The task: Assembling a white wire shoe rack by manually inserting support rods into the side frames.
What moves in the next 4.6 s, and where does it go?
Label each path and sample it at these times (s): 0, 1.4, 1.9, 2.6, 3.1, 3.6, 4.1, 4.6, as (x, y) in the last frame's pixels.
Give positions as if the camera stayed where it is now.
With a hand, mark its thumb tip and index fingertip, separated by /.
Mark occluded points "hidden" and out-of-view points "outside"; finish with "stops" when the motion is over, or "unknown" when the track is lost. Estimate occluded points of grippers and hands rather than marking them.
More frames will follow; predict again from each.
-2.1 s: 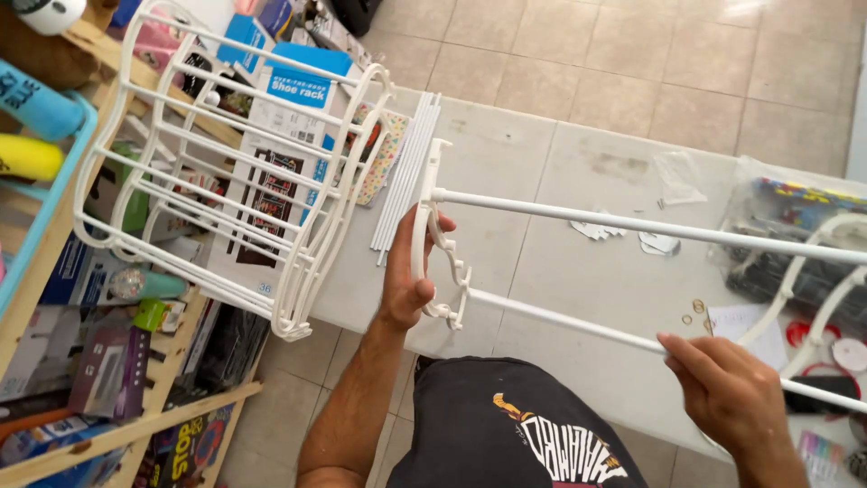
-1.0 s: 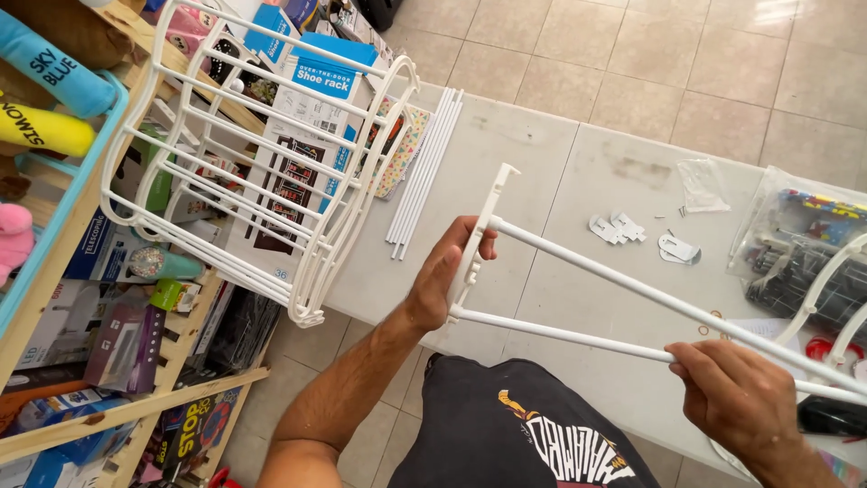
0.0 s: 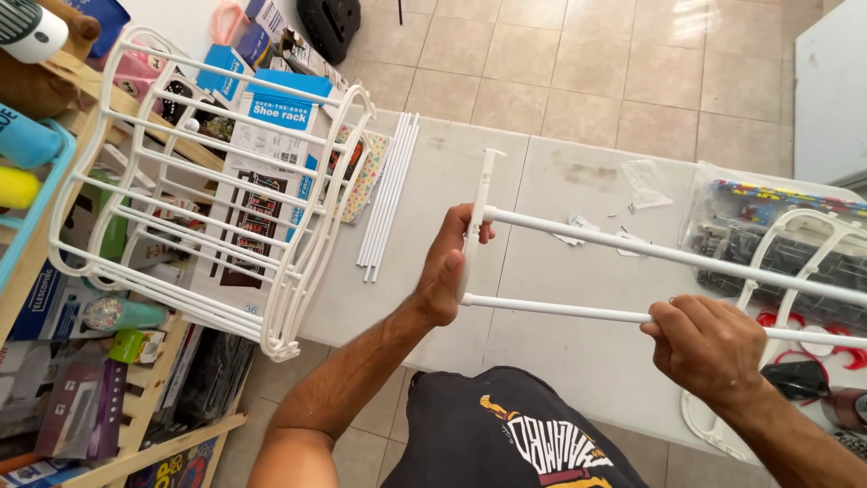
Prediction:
white curved plastic side frame: (475, 228) (467, 238) (406, 292) (289, 330) (282, 328) (322, 276) (440, 263) (442, 262)
white metal rod: (664, 320) (679, 322) (640, 282) (493, 318) (515, 313) (539, 307) (658, 367) (657, 361)
white metal rod: hidden hidden hidden hidden (436, 206) (528, 243) (629, 327) (626, 319)
left hand: (456, 250)/(488, 226) (450, 282)/(480, 236) (440, 348)/(418, 286) (301, 344)/(287, 310) (264, 345)/(279, 321) (333, 341)/(334, 275) (444, 342)/(446, 254) (444, 342)/(451, 256)
right hand: (649, 321)/(659, 316) (621, 328)/(642, 322) (621, 333)/(675, 334) (392, 278)/(379, 257) (429, 234)/(440, 223) (547, 283)/(547, 295) (644, 335)/(644, 328) (645, 325)/(646, 321)

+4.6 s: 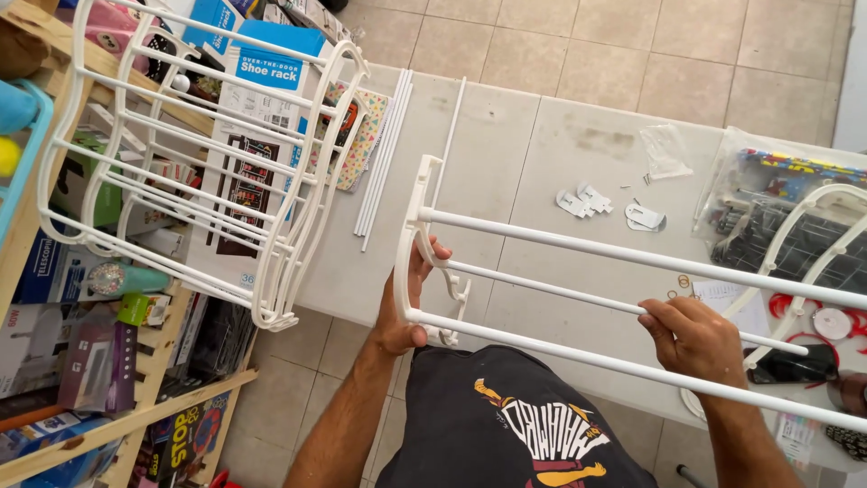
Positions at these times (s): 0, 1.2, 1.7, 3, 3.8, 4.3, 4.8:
white curved plastic side frame: (421, 253) (441, 254) (434, 281) (440, 291) (383, 226) (345, 214) (404, 196)
white metal rod: (643, 369) (630, 398) (648, 375) (648, 388) (611, 221) (549, 188) (635, 194)
white metal rod: (623, 306) (637, 311) (646, 300) (646, 313) (579, 209) (538, 174) hidden
white metal rod: (447, 152) (447, 152) (447, 152) (447, 152) (447, 152) (466, 162) (573, 309)
left hand: (419, 341)/(434, 244) (439, 249)/(482, 271) (448, 243)/(493, 285) (479, 278)/(487, 294) (384, 279)/(405, 284) (348, 262)/(372, 273) (389, 234)/(411, 249)
right hand: (643, 314)/(644, 309) (638, 314)/(644, 317) (623, 304)/(638, 302) (605, 306)/(620, 319) (506, 277)/(515, 285) (450, 255)/(450, 240) (571, 342)/(587, 337)

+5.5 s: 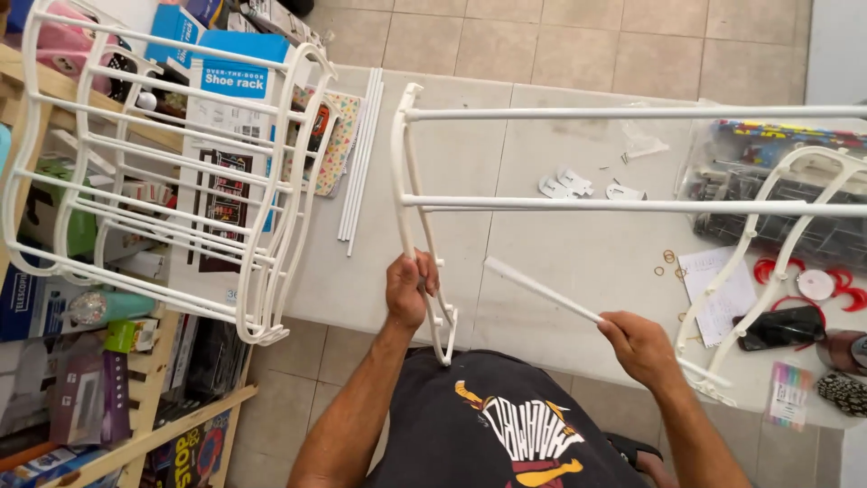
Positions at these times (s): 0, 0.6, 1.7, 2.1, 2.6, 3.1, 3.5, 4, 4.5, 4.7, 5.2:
white curved plastic side frame: (416, 224) (404, 227) (426, 230) (428, 233) (439, 232) (426, 235) (438, 238) (438, 238) (471, 216) (477, 227) (486, 238)
white metal rod: (637, 206) (601, 144) (630, 189) (627, 213) (632, 226) (632, 197) (642, 242) (637, 242) (662, 171) (674, 166) (625, 98)
white metal rod: hidden (580, 153) (589, 177) (601, 192) (610, 200) (588, 187) (613, 217) (617, 226) (663, 215) (674, 232) hidden
white metal rod: (603, 321) (595, 311) (634, 276) (635, 296) (644, 302) (640, 281) (646, 312) (635, 310) (657, 290) (647, 286) (593, 176)
left hand: (403, 257)/(423, 275) (406, 259)/(424, 282) (437, 285)/(495, 287) (445, 283)/(493, 296) (443, 284)/(506, 293) (404, 271)/(492, 271) (451, 266)/(496, 299) (452, 264)/(490, 298) (462, 283)/(461, 283) (453, 266)/(458, 272) (457, 259)/(460, 251)
right hand: (600, 317)/(595, 316) (583, 308)/(585, 308) (599, 280)/(614, 281) (592, 295)/(613, 305) (557, 304)/(568, 305) (551, 295)/(558, 295) (546, 314)/(559, 312) (540, 306)/(556, 316) (552, 265)/(556, 262) (557, 251)/(552, 252) (589, 180)/(583, 200)

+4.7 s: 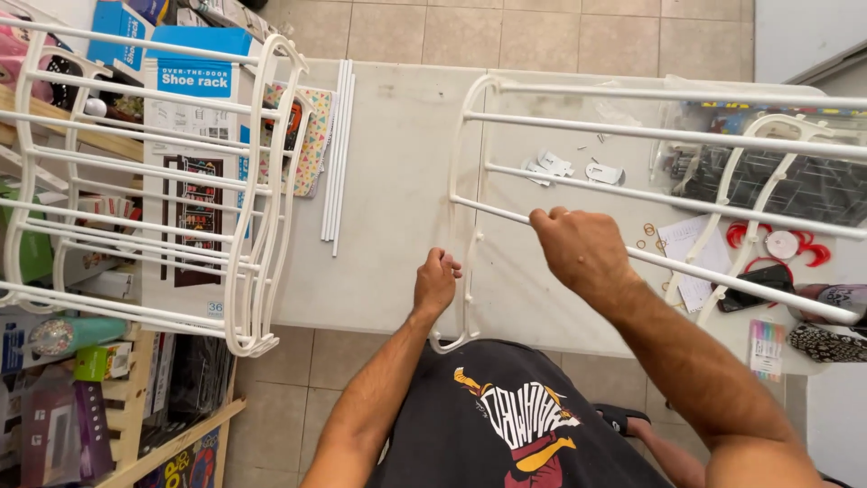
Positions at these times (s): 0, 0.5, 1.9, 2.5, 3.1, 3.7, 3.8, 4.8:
white curved plastic side frame: (466, 213) (474, 223) (442, 226) (453, 229) stops
white metal rod: (664, 134) (607, 71) (438, 72) (438, 72) (438, 72) (438, 72) (438, 72) (465, 55)
white metal rod: (671, 199) hidden (482, 111) (482, 111) (482, 111) (482, 111) (482, 111) (509, 109)
white metal rod: (643, 255) (588, 151) (432, 141) (432, 141) (432, 141) (432, 141) (432, 141) (469, 125)
white metal rod: hidden hidden (338, 150) (535, 296) (524, 239) (502, 251) (509, 229) (536, 205)
left hand: (445, 254)/(450, 259) (446, 247)/(448, 238) (418, 292)/(423, 306) (434, 291)/(434, 276) (446, 282)/(442, 266) (447, 283)/(443, 268) (447, 283)/(443, 268) (433, 269)/(429, 261)
right hand: (554, 228)/(549, 230) (583, 154)/(579, 175) (388, 272)/(412, 221) (521, 282)/(515, 285) (515, 231)/(512, 239) (491, 244)/(494, 251) (494, 223)/(501, 235) (586, 192)/(607, 188)

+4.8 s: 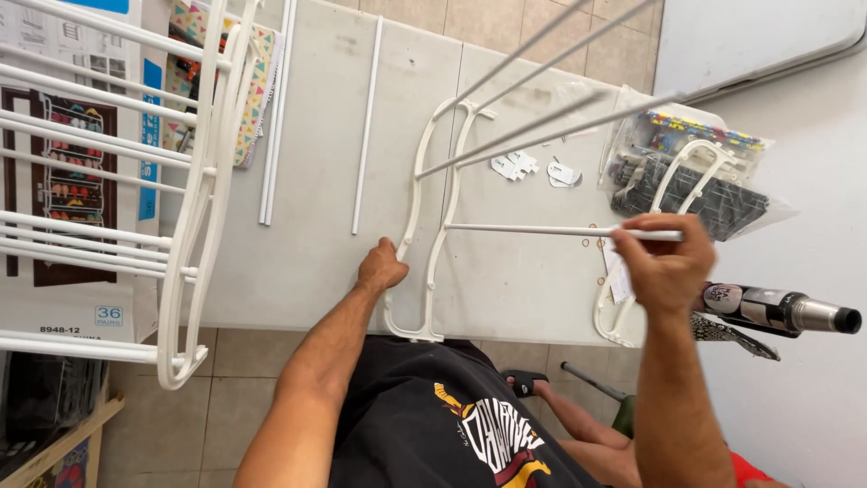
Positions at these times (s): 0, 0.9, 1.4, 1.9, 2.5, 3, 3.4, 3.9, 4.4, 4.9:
white curved plastic side frame: (428, 221) (590, 355) (520, 202) (511, 216) (456, 216) (321, 214) (285, 213) (310, 201) (378, 174) (389, 198)
white metal rod: (515, 54) (731, 64) outside outside outside (580, 55) (609, 46) (640, 71) (693, 37) (681, 78)
white metal rod: (566, 131) (681, 433) outside (862, 233) (854, 192) (755, 128) (685, 116) (710, 138) (710, 140) (698, 169)
white metal rod: (508, 137) (664, 225) (852, 330) (841, 395) (797, 332) (716, 258) (638, 247) (662, 254) (683, 230) (684, 259)
white metal rod: (562, 230) (610, 236) (711, 301) (716, 317) (721, 301) (634, 226) (582, 237) (596, 262) (623, 242) (603, 241)
white metal rod: (367, 125) (367, 125) (367, 125) (367, 125) (367, 125) (367, 125) (394, 123) (431, 189) (575, 348) (612, 369)
left hand: (401, 266)/(394, 256) (522, 231)/(538, 186) (459, 195)/(537, 229) (471, 205)/(543, 254) (449, 184)/(513, 230) (372, 227)/(399, 248) (338, 222)/(367, 249) (357, 217)/(379, 246) (400, 181)/(408, 212) (377, 226)/(414, 227)
right hand: (617, 226)/(643, 227) (621, 252)/(627, 240) (596, 278)/(609, 254) (592, 294)/(597, 282) (573, 268)/(592, 274) (488, 299)/(491, 304) (371, 237)/(359, 210) (428, 240)/(435, 228) (572, 344)/(564, 338) (601, 336)/(601, 328)

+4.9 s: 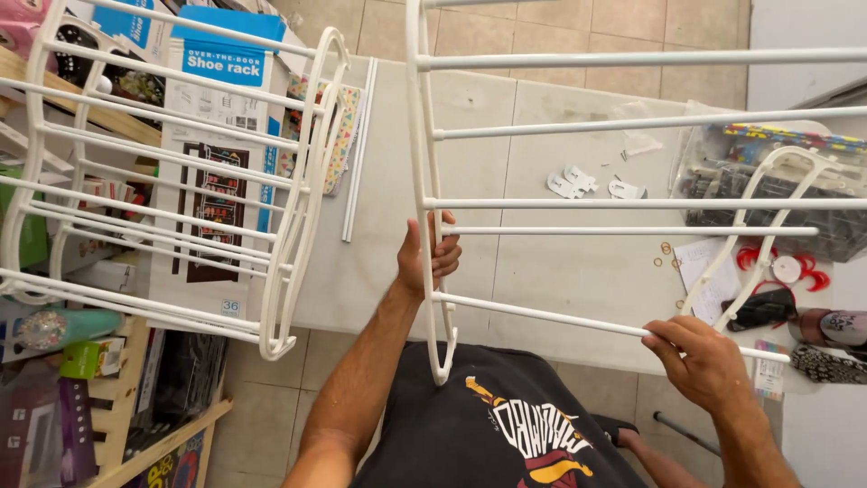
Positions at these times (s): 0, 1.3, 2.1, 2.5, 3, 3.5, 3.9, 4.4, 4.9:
white curved plastic side frame: (428, 197) (451, 195) (448, 196) (431, 195) (438, 199) (427, 191) (424, 188) (430, 192) (444, 196)
white metal rod: (650, 58) hidden hidden hidden hidden hidden hidden (762, 19) (739, 36)
white metal rod: (650, 123) (668, 102) (666, 105) (647, 80) (642, 97) (635, 84) (619, 90) (633, 93) (620, 107)
white metal rod: (648, 203) (655, 207) (649, 214) (633, 199) (632, 195) (633, 172) (637, 168) (640, 176) (648, 190)
white metal rod: (630, 230) (653, 240) (655, 250) (646, 238) (643, 241) (638, 214) (590, 204) (599, 207) (582, 213)
white metal rod: (610, 327) (638, 309) (634, 322) (629, 317) (627, 317) (630, 308) (630, 312) (626, 310) (627, 318)
left hand: (418, 220)/(451, 222) (433, 262)/(460, 295) (424, 265)/(440, 299) (414, 261)/(433, 298) (419, 254)/(436, 291) (415, 252)/(456, 269) (398, 239)/(423, 192) (402, 259)/(453, 225) (423, 256)/(467, 230)
right hand: (647, 338)/(649, 331) (662, 316)/(664, 319) (678, 330)/(682, 330) (680, 327)/(692, 321) (691, 325)/(701, 319) (645, 319)/(665, 310) (639, 326)/(662, 309) (638, 313)/(649, 313) (622, 318)/(646, 338)

